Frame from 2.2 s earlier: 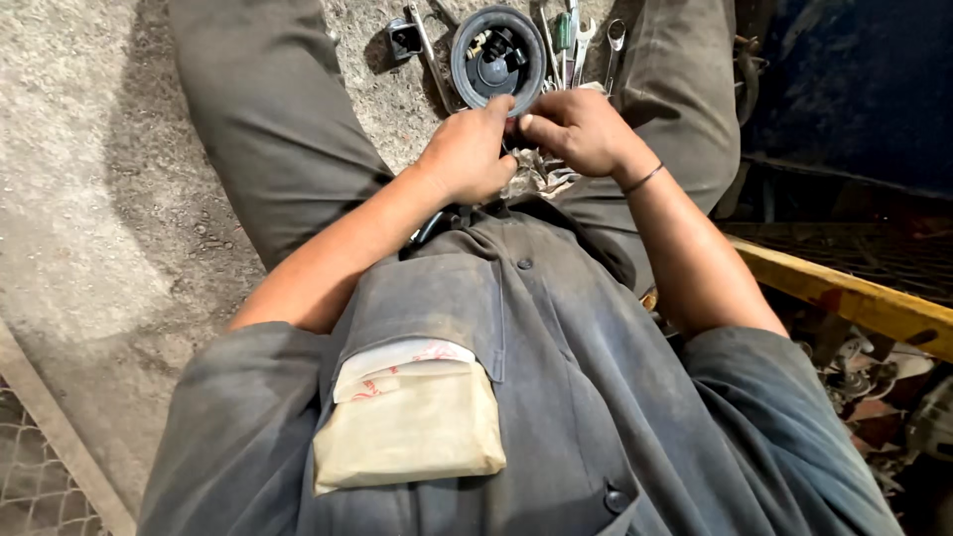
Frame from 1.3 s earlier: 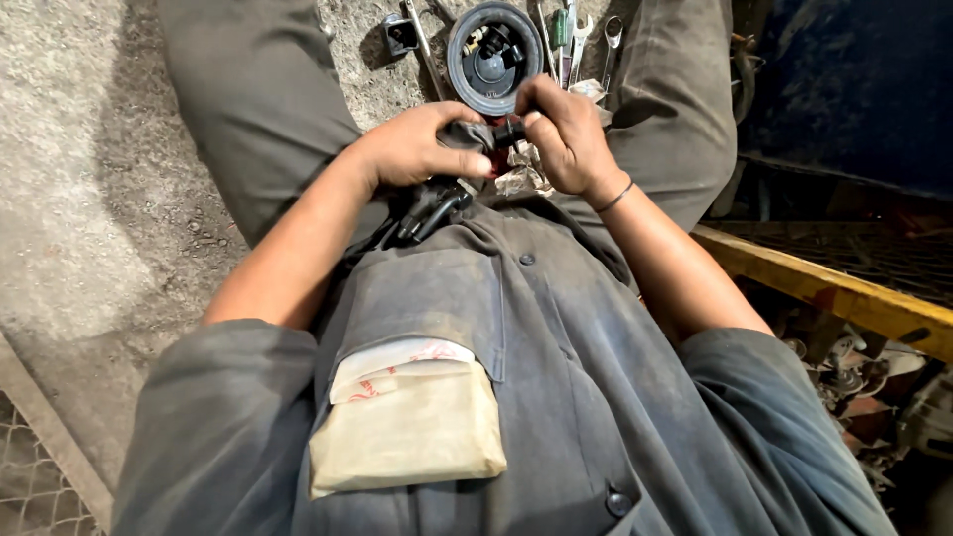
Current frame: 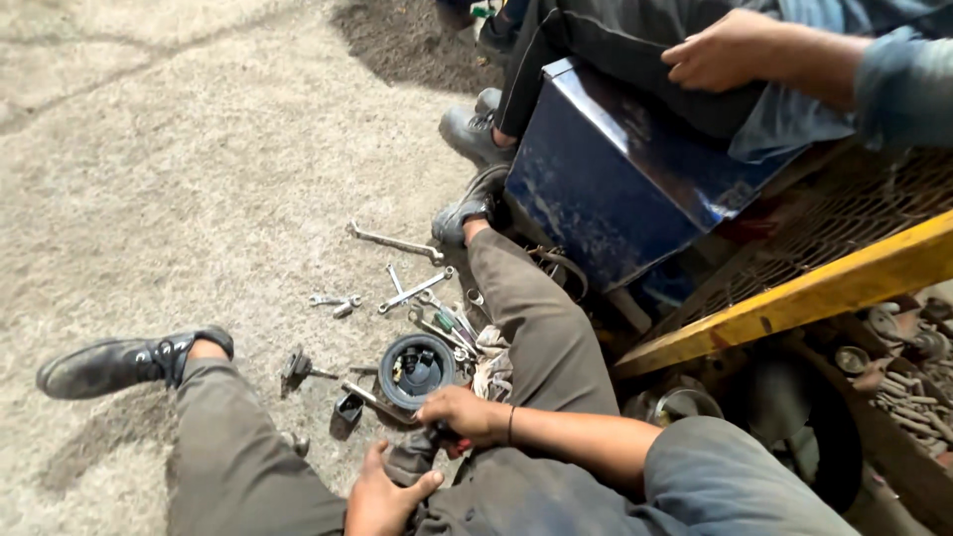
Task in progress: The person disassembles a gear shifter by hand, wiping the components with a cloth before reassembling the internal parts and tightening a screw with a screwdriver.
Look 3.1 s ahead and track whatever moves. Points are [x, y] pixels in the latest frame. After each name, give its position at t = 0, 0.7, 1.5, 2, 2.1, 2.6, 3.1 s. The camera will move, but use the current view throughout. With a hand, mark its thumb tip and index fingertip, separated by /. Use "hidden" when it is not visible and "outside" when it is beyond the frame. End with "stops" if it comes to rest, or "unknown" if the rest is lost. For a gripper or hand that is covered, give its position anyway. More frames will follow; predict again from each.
gear shifter assembly with black knob: [412, 456] [433, 445] [424, 467] [422, 460] [422, 459] [426, 461] [446, 467]
left hand: [439, 481]/[388, 435] [455, 487]/[400, 413] [404, 497]/[424, 433] [439, 498]/[397, 440] [433, 487]/[398, 448] [403, 455]/[415, 454] [446, 484]/[434, 459]
right hand: [420, 416]/[424, 429] [391, 373]/[390, 394] [436, 443]/[426, 431] [441, 428]/[442, 423] [443, 425]/[444, 426] [437, 422]/[438, 439] [398, 413]/[408, 419]

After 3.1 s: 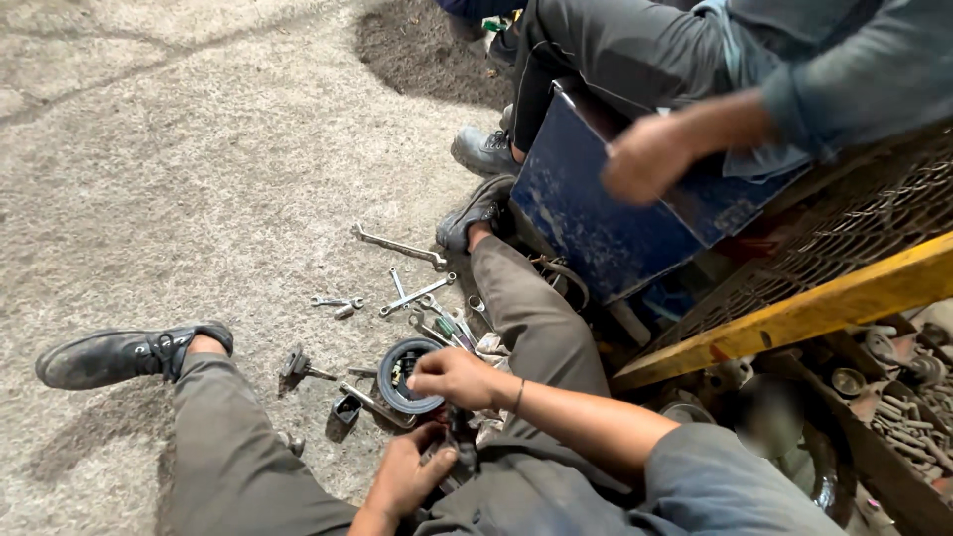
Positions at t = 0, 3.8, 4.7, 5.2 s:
gear shifter assembly with black knob: [456, 441] [401, 413] [409, 471] [406, 479]
right hand: [411, 386]/[420, 392] [426, 435]/[437, 422] [448, 483]/[450, 470] [440, 492]/[443, 474]

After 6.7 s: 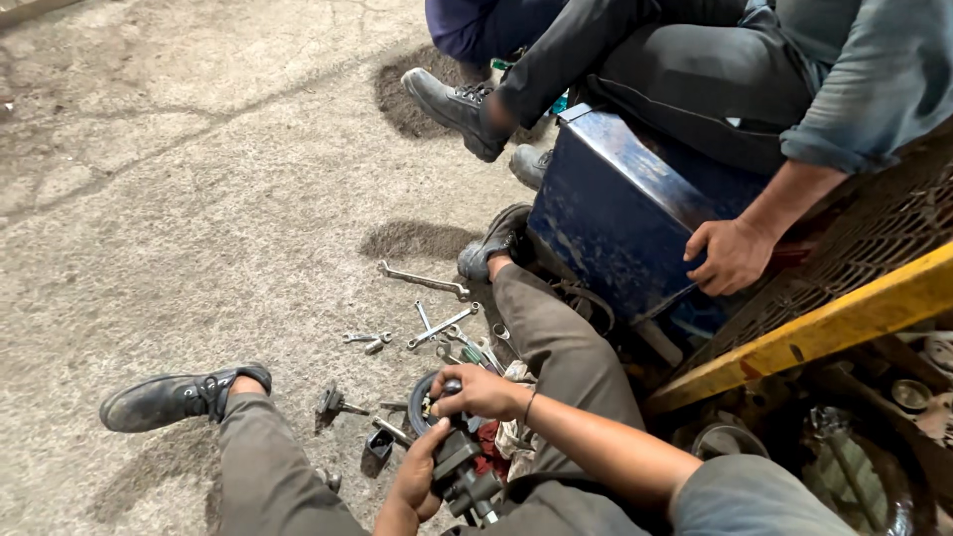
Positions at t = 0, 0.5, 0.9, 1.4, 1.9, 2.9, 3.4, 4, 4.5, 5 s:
gear shifter assembly with black knob: [456, 454] [463, 458] [459, 458] [459, 451] [449, 451] [451, 469] [457, 474] stops
left hand: [445, 426]/[458, 431] [447, 435]/[472, 445] [440, 434]/[460, 438] [449, 438]/[462, 439] [437, 433]/[455, 429] [435, 454]/[457, 448] [442, 454]/[461, 447] stops
right hand: [437, 410]/[432, 396] [444, 418]/[446, 408] [438, 415]/[438, 401] [442, 407]/[441, 395] [451, 403]/[451, 401] [454, 472]/[464, 444] [456, 473]/[466, 446] stops

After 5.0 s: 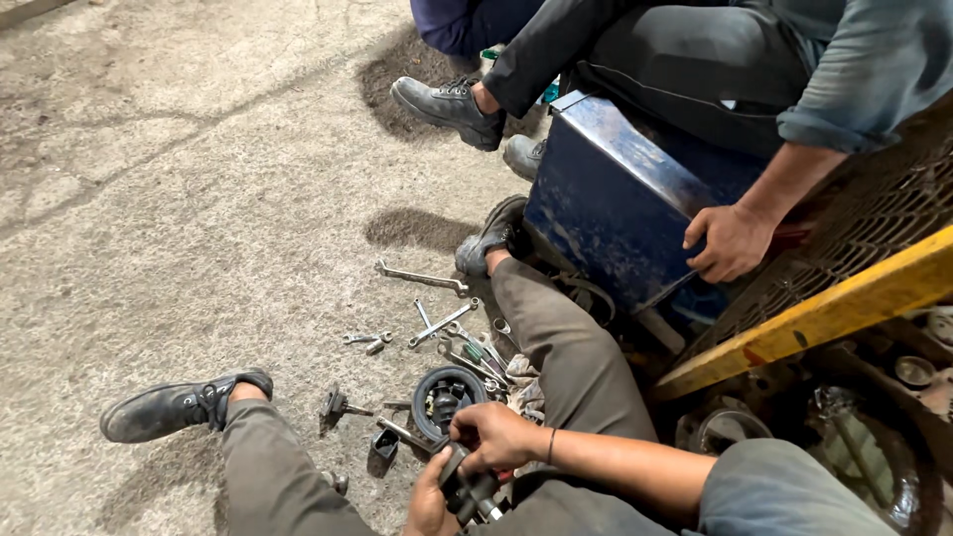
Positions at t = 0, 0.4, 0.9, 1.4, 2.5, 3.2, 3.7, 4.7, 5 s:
gear shifter assembly with black knob: [462, 476] [463, 477] [460, 471] [460, 471] [446, 457] [434, 449] [416, 397] [409, 415] [431, 439]
left hand: [446, 450]/[465, 440] [447, 455]/[466, 443] [441, 452]/[464, 438] [442, 455]/[465, 446] [429, 446]/[452, 436] [422, 437]/[437, 429] [387, 388]/[404, 386] [318, 393]/[356, 372] [376, 425]/[393, 416]
right hand: [464, 473]/[461, 440] [466, 479]/[464, 445] [460, 474]/[467, 437] [464, 477]/[476, 442] [458, 447]/[457, 429] [450, 435]/[446, 432] [468, 406]/[461, 399] [461, 423]/[464, 421] [487, 421]/[495, 430]

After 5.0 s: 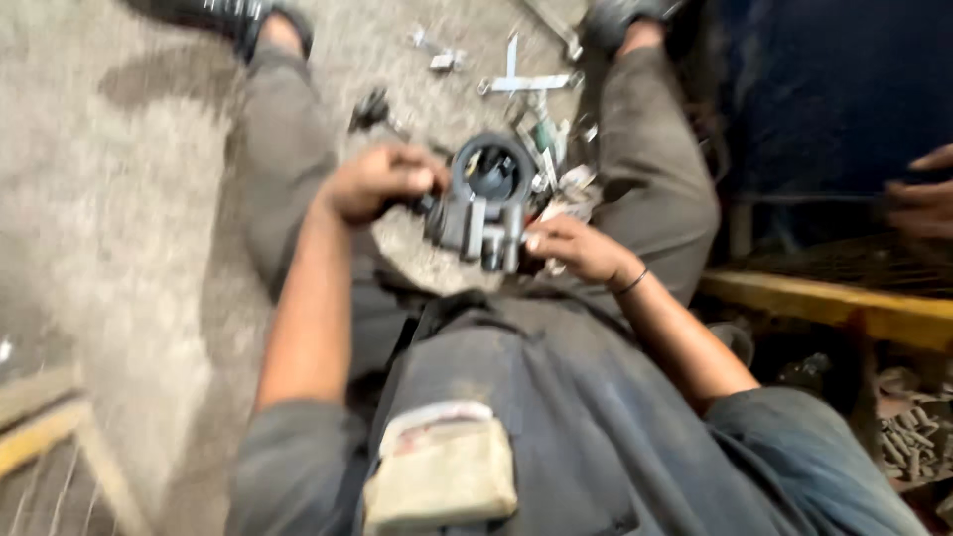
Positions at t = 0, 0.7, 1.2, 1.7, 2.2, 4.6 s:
gear shifter assembly with black knob: [465, 226] [478, 236] [455, 233] [452, 242] [465, 258] [465, 261]
left hand: [423, 177]/[438, 179] [424, 201]/[428, 207] [421, 244]/[406, 219] [415, 256]/[414, 220] [433, 280]/[425, 233] [443, 274]/[430, 270]
right hand: [528, 243]/[524, 254] [524, 252]/[517, 264] [505, 262]/[503, 277] [506, 279]/[508, 275] [491, 308]/[510, 270] [476, 287]/[491, 240]

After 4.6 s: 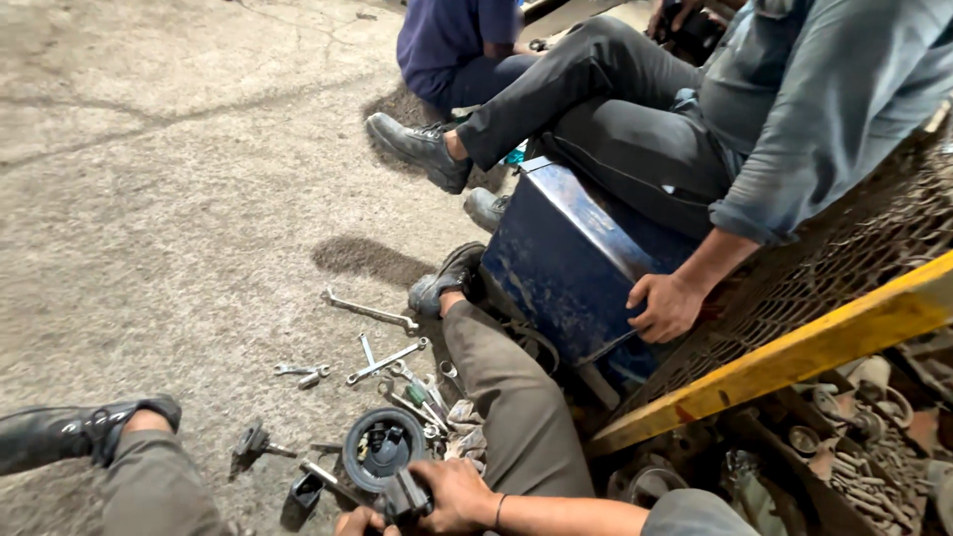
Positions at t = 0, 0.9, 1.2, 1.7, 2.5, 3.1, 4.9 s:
gear shifter assembly with black knob: [401, 499] [386, 514] [389, 529] [379, 507] [383, 495] [380, 507] [370, 497]
left hand: [392, 524]/[375, 528] outside/[353, 527] [356, 505]/[355, 505] [335, 501]/[332, 482] [350, 480]/[353, 458] [325, 489]/[339, 470] unknown
right hand: [410, 523]/[408, 467] [415, 535]/[404, 493] outside/[401, 518] outside/[392, 517] outside/[403, 526] outside/[395, 512] [396, 523]/[380, 492]

